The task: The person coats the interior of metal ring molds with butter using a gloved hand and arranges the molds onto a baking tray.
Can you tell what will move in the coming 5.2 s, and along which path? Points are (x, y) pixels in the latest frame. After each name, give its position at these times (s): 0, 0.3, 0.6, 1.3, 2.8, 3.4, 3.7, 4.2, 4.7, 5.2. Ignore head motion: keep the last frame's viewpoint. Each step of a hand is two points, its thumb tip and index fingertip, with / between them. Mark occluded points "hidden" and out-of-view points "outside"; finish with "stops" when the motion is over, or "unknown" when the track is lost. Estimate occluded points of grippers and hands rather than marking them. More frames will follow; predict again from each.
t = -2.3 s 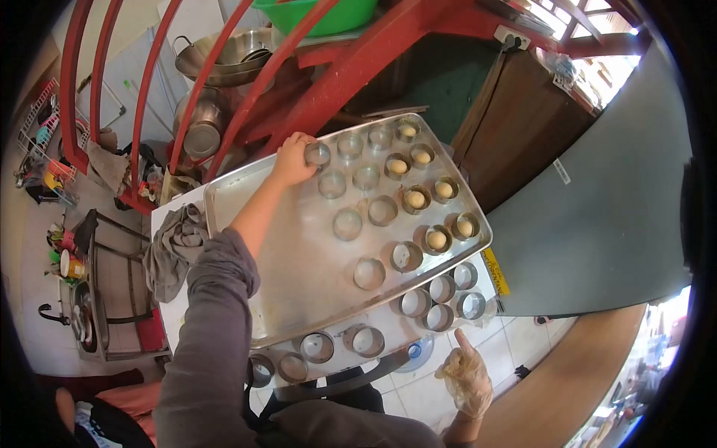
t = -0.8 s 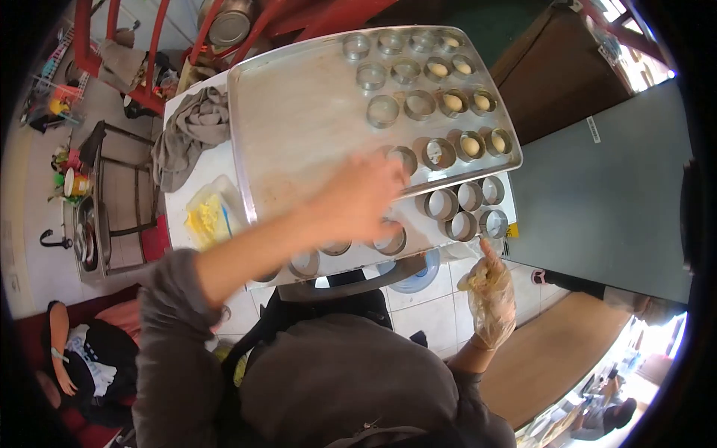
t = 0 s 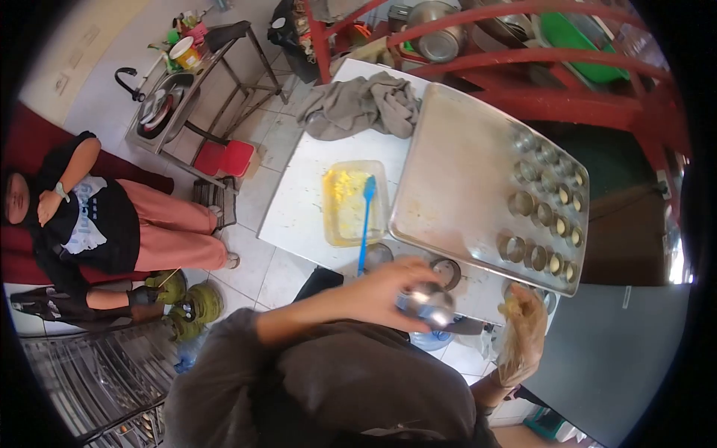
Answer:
metal ring mold: (427, 304) (264, 227) (252, 217) (285, 210) (288, 206) (307, 209) (312, 230) (324, 236) (360, 264) (464, 289)
left hand: (419, 329)/(442, 282) (262, 246)/(260, 207) (248, 236)/(248, 198) (276, 236)/(280, 181) (275, 227)/(284, 172) (288, 225)/(300, 194) (298, 234)/(313, 220) (305, 243)/(324, 218) (339, 277)/(369, 245) (457, 304)/(475, 272)
right hand: (508, 308)/(516, 290) (364, 207)/(367, 201) (342, 191)/(349, 189) (299, 214)/(301, 200) (301, 261)/(301, 247) (333, 249)/(334, 235) (347, 240)/(352, 232) (298, 282)/(296, 260) (348, 312)/(348, 278) (471, 319)/(465, 288)

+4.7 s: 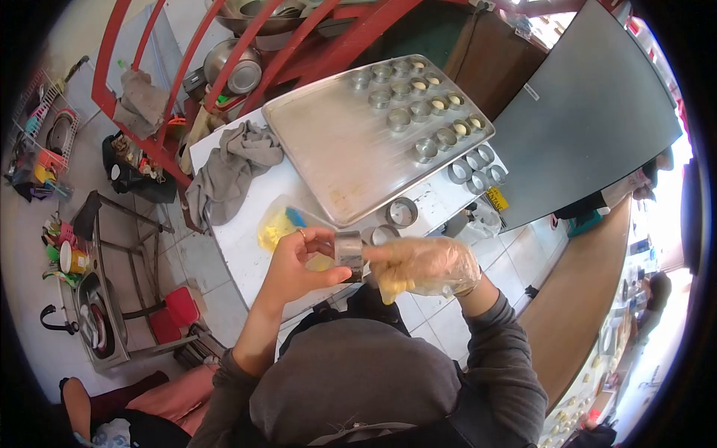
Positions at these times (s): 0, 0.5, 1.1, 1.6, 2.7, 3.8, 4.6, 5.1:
metal ring mold: (348, 256) (422, 198) (396, 156) stops
metal ring mold: (402, 212) (402, 212) (402, 212) (402, 212) (416, 207) (219, 284) (250, 264) (250, 265)
left hand: (347, 277)/(340, 238) (431, 207)/(417, 180) (403, 166)/(393, 141) (408, 173)/(398, 143) (415, 220)/(416, 188) (210, 308)/(208, 280) (256, 294)/(223, 243) (256, 297)/(226, 246)
right hand: (380, 285)/(352, 271) (450, 205)/(423, 196) (485, 191)/(465, 176) (490, 194)/(470, 184) (490, 203)/(472, 195) (278, 241)/(280, 233) (280, 253)/(266, 250) (285, 295)/(271, 292)

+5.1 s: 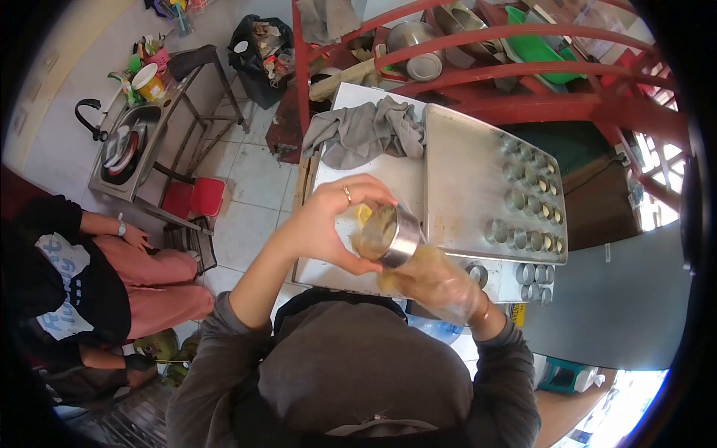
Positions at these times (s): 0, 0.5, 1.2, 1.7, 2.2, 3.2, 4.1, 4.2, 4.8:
metal ring mold: (390, 235) (409, 240) (413, 239) (410, 236) (442, 261) (445, 247) (494, 251) (502, 259) (504, 185)
left hand: (376, 266)/(395, 206) (399, 276)/(412, 206) (405, 274)/(401, 213) (406, 251)/(398, 222) (444, 271)/(435, 245) (440, 272)/(436, 235) (493, 264)/(490, 233) (502, 270)/(499, 239) (501, 199)/(509, 172)
right hand: (390, 280)/(379, 268) (411, 269)/(404, 251) (421, 247)/(413, 233) (418, 265)/(419, 255) (444, 292)/(446, 275) (460, 293)/(447, 283) (496, 289)/(487, 291) (510, 278)/(499, 281) (535, 281)/(527, 253)

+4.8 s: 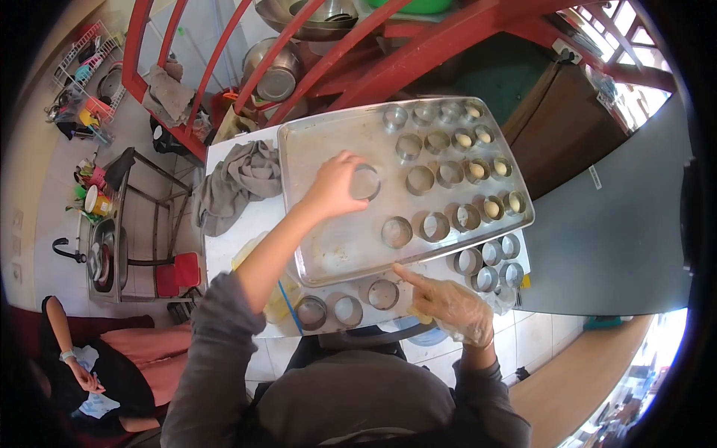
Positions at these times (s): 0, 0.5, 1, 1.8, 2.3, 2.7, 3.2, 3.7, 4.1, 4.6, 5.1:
metal ring mold: (363, 183) (390, 180) (390, 184) (383, 188) stops
metal ring mold: (383, 295) (383, 295) (383, 295) (393, 298) (177, 309) (181, 328) (181, 316) (170, 329) (172, 332) (168, 330) (161, 341)
left hand: (364, 202)/(364, 164) (385, 201)/(392, 168) (384, 204)/(392, 172) (387, 305)/(398, 288) (161, 325)/(176, 300) (170, 342)/(176, 317) (190, 337)/(171, 301) (184, 347)/(159, 315) (186, 347)/(160, 315) (181, 346)/(154, 313) (176, 357)/(148, 323)
right hand: (416, 304)/(401, 266) (448, 312)/(440, 280) (440, 318)/(435, 285) (445, 324)/(441, 290) (278, 299)/(267, 288) (250, 274)/(252, 268) (206, 319)/(198, 308) (206, 319)/(200, 311) (201, 323)/(192, 316) (214, 339)/(211, 335) (205, 327)/(202, 318)

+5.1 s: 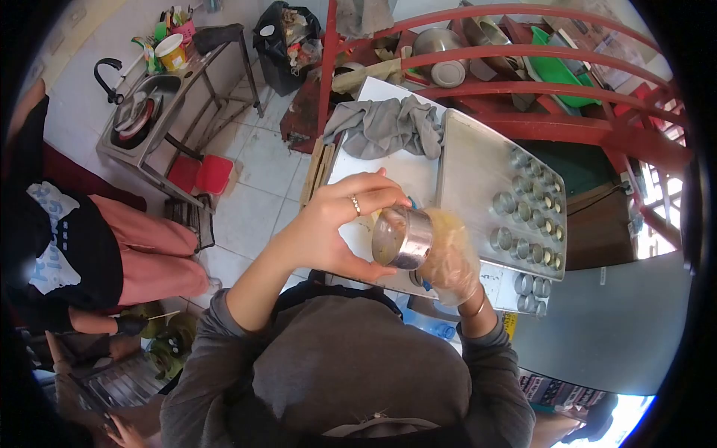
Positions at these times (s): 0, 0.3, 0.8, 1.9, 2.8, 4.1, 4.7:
metal ring mold: (402, 237) (392, 232) (388, 231) (393, 238) (404, 239) (416, 235) (469, 239)
left hand: (388, 266)/(408, 205) (382, 262)/(398, 206) (382, 251)/(386, 205) (392, 261)/(390, 208) (403, 259)/(400, 228) (411, 249)/(413, 217) (468, 251)/(470, 222)
right hand: (408, 243)/(408, 232) (415, 252)/(409, 235) (410, 228)/(409, 214) (393, 256)/(394, 227) (421, 254)/(414, 230) (414, 259)/(406, 242) (464, 295)/(457, 273)

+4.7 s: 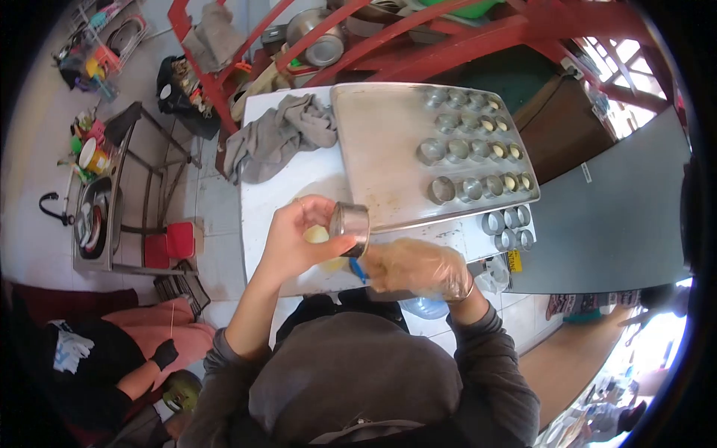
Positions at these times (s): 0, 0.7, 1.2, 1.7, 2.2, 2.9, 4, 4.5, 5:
metal ring mold: (350, 230) (429, 140) (420, 120) stops
metal ring mold: hidden (404, 258) (404, 258) (404, 258) (397, 257) (302, 283) (264, 264) (256, 263) (213, 252)
left hand: (350, 244)/(342, 212) (438, 154)/(426, 127) (418, 131)/(424, 109) (427, 120)/(427, 94) (405, 271)/(409, 247) (308, 306)/(282, 264) (271, 290)/(239, 243) (261, 292)/(232, 242) (219, 273)/(193, 238)
right hand: (377, 286)/(363, 265) (486, 219)/(465, 193) (508, 240)/(490, 226) (510, 242)/(490, 231) (488, 241)/(469, 225) (320, 233)/(311, 229) (278, 264)/(275, 247) (292, 271)/(286, 269) (310, 211)/(317, 208)

